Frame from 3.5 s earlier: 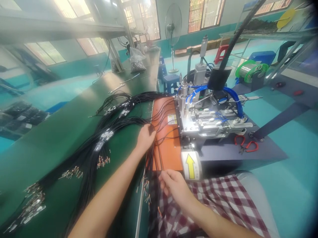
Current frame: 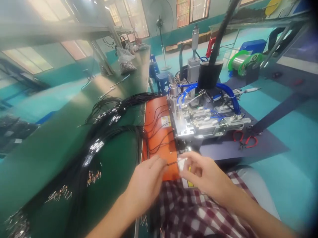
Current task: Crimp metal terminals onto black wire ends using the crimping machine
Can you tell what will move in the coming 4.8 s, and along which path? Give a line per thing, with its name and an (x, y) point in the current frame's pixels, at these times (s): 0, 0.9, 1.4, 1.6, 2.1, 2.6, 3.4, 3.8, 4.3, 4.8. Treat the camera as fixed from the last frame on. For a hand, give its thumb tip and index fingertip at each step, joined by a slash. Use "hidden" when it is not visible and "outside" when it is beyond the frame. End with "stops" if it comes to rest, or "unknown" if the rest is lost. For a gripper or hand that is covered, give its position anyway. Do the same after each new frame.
black cable with stripped wire ends: (171, 164) (187, 154) (181, 151) (180, 151) (181, 152) (183, 156) (179, 152) (179, 154) stops
left hand: (165, 165)/(168, 170) (184, 157)/(186, 161) (181, 154)/(181, 159) (180, 154)/(181, 160) (180, 156)/(181, 160) (179, 158)/(184, 162) (177, 153)/(180, 161) (177, 153)/(179, 163) (177, 155)/(176, 165) (176, 155)/(176, 164)
right hand: (181, 169)/(179, 163) (196, 156)/(193, 153) (190, 155)/(184, 150) (189, 160)/(183, 152) (186, 155)/(186, 156) (185, 159)/(188, 165) (181, 153)/(184, 159) (181, 156)/(182, 162) (180, 155)/(183, 164) (179, 156)/(183, 164)

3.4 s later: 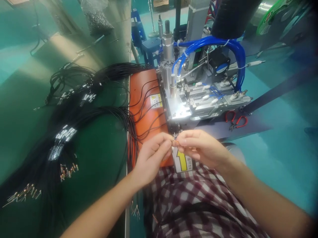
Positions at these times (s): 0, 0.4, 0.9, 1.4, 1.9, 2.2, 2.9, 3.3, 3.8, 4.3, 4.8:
black cable with stripped wire ends: (174, 141) (174, 143) (173, 146) (172, 145) (174, 140) (176, 143) (176, 141) (177, 142) (178, 146) (180, 152) (178, 143)
left hand: (172, 142)/(175, 151) (172, 143)/(174, 152) (172, 145)/(170, 155) (171, 144)/(169, 154) (175, 142)/(175, 145) (177, 145)/(176, 147) (175, 142)/(173, 150) (177, 142)/(172, 150) (179, 146)/(176, 154) (186, 158)/(181, 164) (179, 148)/(177, 149)
right hand: (177, 142)/(180, 148) (176, 145)/(177, 152) (176, 145)/(179, 155) (175, 146)/(179, 155) (173, 146)/(183, 156) (176, 148)/(184, 158) (179, 143)/(179, 146) (182, 142)/(182, 145) (179, 145)/(182, 152) (183, 152)/(184, 159) (184, 139)/(183, 144)

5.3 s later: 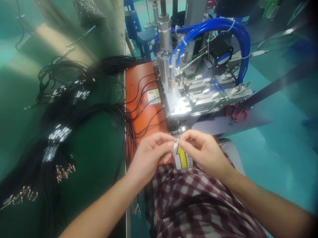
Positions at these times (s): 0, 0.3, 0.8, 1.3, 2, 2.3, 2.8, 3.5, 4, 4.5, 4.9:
black cable with stripped wire ends: (177, 140) (177, 140) (180, 150) (177, 139) (175, 139) (173, 139) (175, 138) (176, 140) (175, 140) (175, 140) (176, 144)
left hand: (177, 143)/(175, 144) (178, 145)/(176, 146) (184, 156)/(180, 151) (175, 142)/(176, 142) (175, 141)/(175, 140) (173, 139)/(173, 139) (175, 141)/(173, 143) (177, 142)/(174, 146) (174, 140)/(172, 145) (175, 140)/(172, 145) (178, 149)/(175, 149)
right hand: (178, 141)/(181, 148) (182, 138)/(182, 141) (178, 149)/(190, 155) (179, 136)/(181, 144) (172, 138)/(178, 152) (172, 137)/(175, 149) (174, 138)/(181, 150) (180, 137)/(182, 147) (178, 142)/(179, 145) (176, 141)/(180, 148) (178, 144)/(182, 149)

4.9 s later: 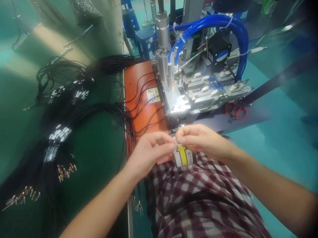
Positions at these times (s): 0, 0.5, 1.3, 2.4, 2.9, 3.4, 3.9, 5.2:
black cable with stripped wire ends: (175, 141) (176, 137) (185, 126) (185, 129) stops
left hand: (178, 145)/(175, 146) (176, 140)/(173, 145) (189, 124)/(184, 130) (189, 129)/(183, 136) (187, 128)/(183, 135) (185, 129)/(182, 135) (183, 127)/(181, 133) (185, 130)/(181, 136)
right hand: (178, 141)/(182, 146) (179, 135)/(181, 142) (187, 129)/(188, 132) (187, 126)/(189, 132) (190, 125)/(190, 135) (186, 132)/(189, 136) (184, 129)/(188, 135) (186, 127)/(189, 136)

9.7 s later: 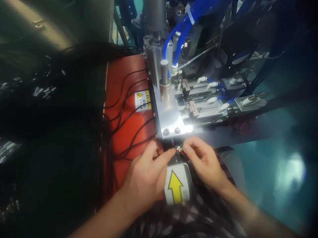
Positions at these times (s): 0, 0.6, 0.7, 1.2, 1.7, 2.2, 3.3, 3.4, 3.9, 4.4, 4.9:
right hand: (184, 145)/(186, 153) (184, 146)/(186, 154) (184, 146)/(186, 154) (183, 145)/(186, 155) (184, 145)/(187, 154) (186, 148)/(187, 155) (186, 148)/(185, 153) (186, 148)/(185, 153) (185, 144)/(186, 154) (185, 145)/(185, 154) (186, 142)/(182, 147)

